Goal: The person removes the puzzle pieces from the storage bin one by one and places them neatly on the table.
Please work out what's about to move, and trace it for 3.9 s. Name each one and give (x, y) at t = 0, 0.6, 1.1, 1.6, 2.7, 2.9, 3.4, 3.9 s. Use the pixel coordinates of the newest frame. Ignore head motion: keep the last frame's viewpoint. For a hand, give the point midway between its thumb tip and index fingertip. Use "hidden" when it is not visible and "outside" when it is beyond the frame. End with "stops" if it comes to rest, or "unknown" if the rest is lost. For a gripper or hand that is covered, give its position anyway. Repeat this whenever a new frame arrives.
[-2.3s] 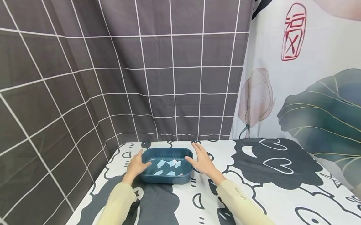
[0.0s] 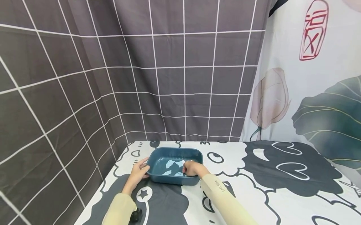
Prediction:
small puzzle piece with red tip: hidden (182, 173) (180, 172) (184, 165) (214, 164) (215, 166) (211, 169) (210, 170)
right hand: (188, 175) (185, 176) (182, 175) (186, 167) (218, 165) (218, 167) (215, 169) (215, 163)

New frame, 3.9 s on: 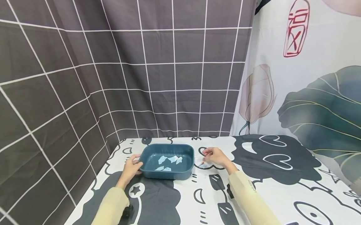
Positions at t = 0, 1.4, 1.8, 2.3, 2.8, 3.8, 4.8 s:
light blue puzzle piece: (167, 169) (167, 169) (167, 169) (168, 169) (167, 169) (173, 159) (206, 152)
right hand: (206, 158) (169, 167) (171, 170) (171, 171) (170, 173) (173, 162) (210, 155)

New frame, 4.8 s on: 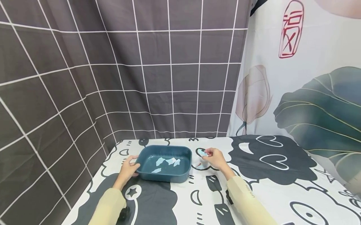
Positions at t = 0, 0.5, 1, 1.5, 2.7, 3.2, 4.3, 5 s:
light blue puzzle piece: (203, 153) (207, 163) stops
narrow light blue puzzle piece: (157, 171) (157, 171) (157, 171) (157, 171) (157, 171) (155, 171) (178, 148) (209, 153)
right hand: (207, 156) (212, 160) (205, 155) (181, 156) (159, 172) (159, 172) (184, 150) (214, 157)

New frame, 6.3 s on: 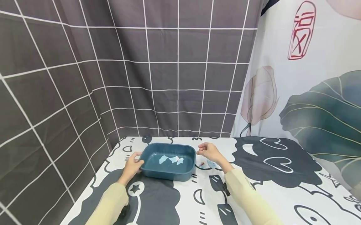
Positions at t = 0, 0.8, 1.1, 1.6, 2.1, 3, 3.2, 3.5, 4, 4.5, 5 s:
small light blue puzzle piece: (180, 161) (180, 161) (179, 163) (179, 162) (178, 160) (176, 156) (174, 156) (176, 154) (194, 153) (219, 157) (231, 166)
right hand: (200, 151) (181, 157) (179, 158) (180, 158) (179, 162) (174, 158) (172, 158) (174, 155) (193, 153) (218, 157) (234, 163)

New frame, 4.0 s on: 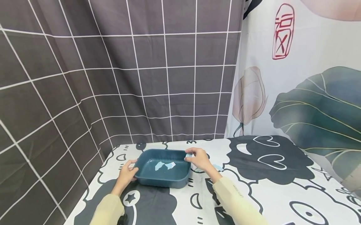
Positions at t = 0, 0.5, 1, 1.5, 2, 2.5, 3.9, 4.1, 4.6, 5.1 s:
small light blue puzzle piece: (188, 156) (213, 158) (226, 166) (227, 170) stops
right hand: (187, 157) (212, 158) (229, 163) (225, 160) (216, 157) (197, 153) (171, 163) (171, 165) (171, 168) (171, 168)

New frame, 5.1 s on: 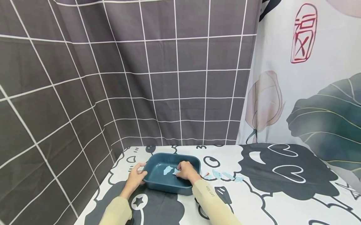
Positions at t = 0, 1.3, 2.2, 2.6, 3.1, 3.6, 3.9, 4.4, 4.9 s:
pointed light blue puzzle piece: (177, 171) (194, 156) (237, 163) (247, 168) (249, 175) stops
right hand: (180, 173) (197, 158) (240, 165) (252, 170) (252, 170) (237, 163) (225, 159) (197, 160) (175, 169)

